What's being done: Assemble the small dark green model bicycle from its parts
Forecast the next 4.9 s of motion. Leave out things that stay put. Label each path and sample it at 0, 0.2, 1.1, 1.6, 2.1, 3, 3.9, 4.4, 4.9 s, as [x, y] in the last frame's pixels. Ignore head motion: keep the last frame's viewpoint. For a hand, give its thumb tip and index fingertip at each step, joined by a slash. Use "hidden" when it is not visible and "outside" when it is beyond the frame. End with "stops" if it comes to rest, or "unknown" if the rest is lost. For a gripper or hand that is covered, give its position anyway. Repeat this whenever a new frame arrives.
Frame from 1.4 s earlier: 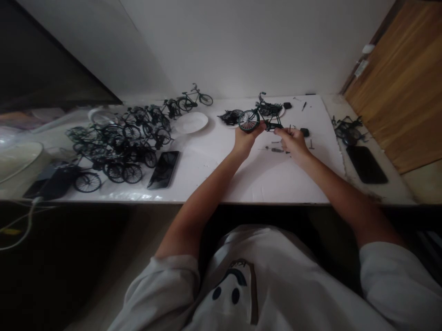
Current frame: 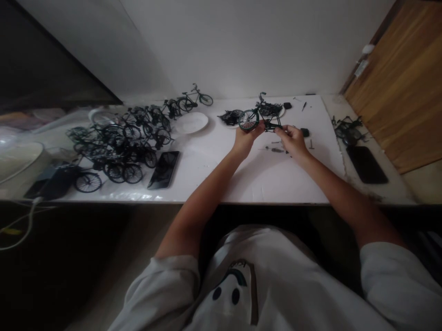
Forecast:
dark green model bicycle frame: [263, 120] [262, 120] [259, 119] [262, 119] [263, 118] [261, 117] [267, 117] [269, 119] [272, 120]
left hand: [266, 125]/[263, 122] [265, 125]/[261, 122] [259, 121]/[260, 120] [260, 121]/[262, 120] [268, 126]/[266, 120] [265, 123]/[264, 119] [273, 121]/[274, 127] [278, 123]/[276, 133] [274, 122]/[269, 137]

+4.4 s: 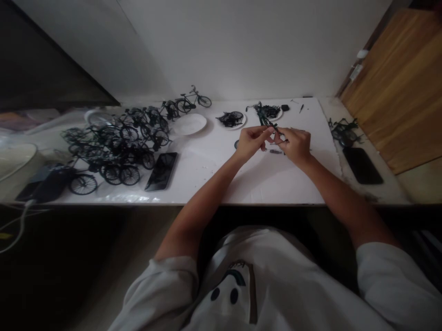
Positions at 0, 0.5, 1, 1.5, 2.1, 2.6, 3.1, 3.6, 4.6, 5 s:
left hand: [276, 125]/[274, 134] [272, 124]/[267, 138] [270, 126]/[269, 129] [271, 131]/[269, 132] [270, 136]/[267, 134] [272, 139]/[270, 138] [271, 141]/[268, 142] stops
right hand: [274, 133]/[275, 134] [271, 136]/[269, 135] [275, 131]/[273, 131] [281, 129]/[274, 132] [276, 127]/[274, 127] [276, 129]/[274, 129] [277, 127]/[276, 129] [274, 129]/[274, 132] [277, 125]/[280, 137] [276, 125]/[282, 142]

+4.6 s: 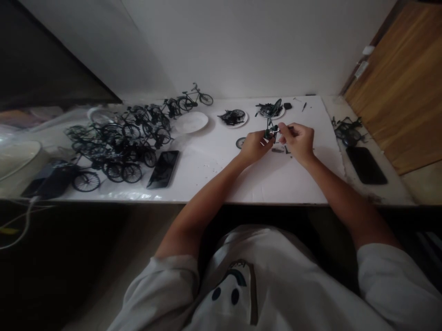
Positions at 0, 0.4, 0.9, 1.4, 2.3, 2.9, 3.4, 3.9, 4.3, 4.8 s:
dark green model bicycle frame: [269, 126] [269, 127] [266, 128] [267, 129] [267, 129] [266, 130] [266, 129] [266, 129] [265, 127] [260, 122]
left hand: [272, 140]/[272, 140] [272, 140]/[271, 141] [270, 140]/[270, 141] [269, 141]/[269, 141] [270, 142]/[269, 143] [269, 142]/[269, 143] [269, 142]/[269, 142] [269, 141]/[268, 142] [266, 136]/[267, 137] [262, 128]/[263, 134]
right hand: [279, 124]/[282, 136] [278, 124]/[284, 141] [274, 127]/[281, 139] [273, 128]/[280, 138] [274, 128]/[287, 141] [274, 136]/[277, 133] [274, 129]/[281, 138] [275, 132]/[277, 133] [281, 123]/[283, 125] [273, 134]/[279, 136]

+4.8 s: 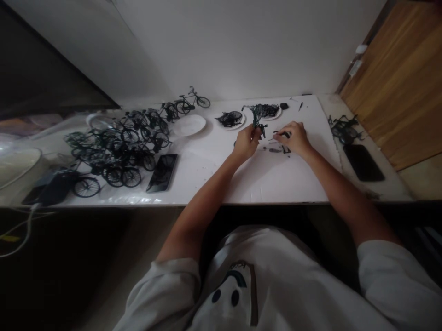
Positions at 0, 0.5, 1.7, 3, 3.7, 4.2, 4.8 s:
small dark screwdriver: [283, 134] [281, 139] [282, 136] [283, 133] [288, 131] stops
left hand: [259, 128]/[260, 135] [261, 127]/[260, 135] [265, 129]/[258, 139] [267, 135]/[259, 143] [267, 134]/[263, 144] stops
right hand: [270, 134]/[276, 136] [267, 145]/[273, 143] [270, 138]/[269, 137] [270, 131]/[270, 133] [273, 129]/[270, 126] [284, 133]/[286, 131] [281, 133]/[283, 135]

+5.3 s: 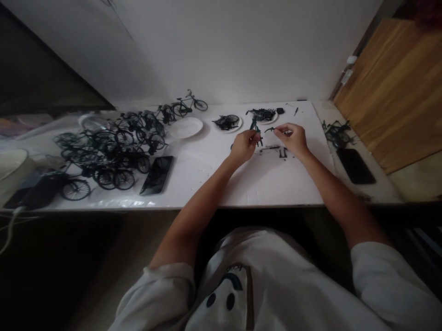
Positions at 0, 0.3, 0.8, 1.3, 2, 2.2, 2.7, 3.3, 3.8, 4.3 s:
small dark screwdriver: [287, 133] [285, 135] [284, 135] [283, 136] [274, 144] stops
small curved dark mudguard: [270, 130] [268, 130] [266, 133] [265, 135] [265, 145] [264, 148] [265, 149] [266, 147] [265, 147] [264, 143]
left hand: [258, 135]/[257, 143] [257, 133]/[256, 142] [256, 134]/[256, 142] [257, 131]/[255, 142] [254, 120]/[252, 136] [255, 119]/[254, 135] [261, 124]/[258, 138] [259, 121]/[258, 137] stops
right hand: [274, 130]/[275, 131] [273, 132]/[274, 132] [270, 133]/[271, 131] [267, 133]/[267, 133] [266, 146]/[261, 141] [263, 144]/[260, 142] [258, 143]/[260, 142] [262, 142]/[261, 141] stops

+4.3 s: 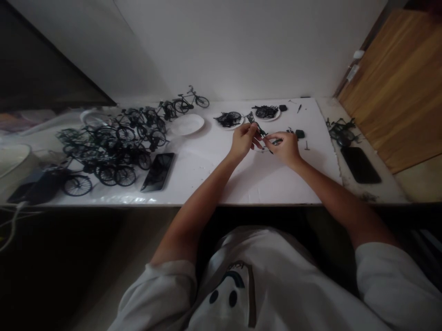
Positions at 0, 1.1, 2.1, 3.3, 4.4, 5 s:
small dark screwdriver: [276, 143] [276, 143] [276, 143] [276, 130] [280, 134] [282, 135]
small curved dark mudguard: [266, 141] [263, 135] [261, 132] [261, 134] [264, 139] [265, 141]
left hand: [259, 116]/[258, 133] [261, 119]/[256, 134] [259, 116]/[257, 132] [261, 122]/[260, 134] [264, 127]/[261, 138] [266, 128]/[263, 139]
right hand: [264, 139]/[263, 139] [264, 140]/[263, 139] [263, 140]/[264, 140] [279, 127]/[270, 127] [272, 129]/[267, 134] [270, 130]/[266, 132]

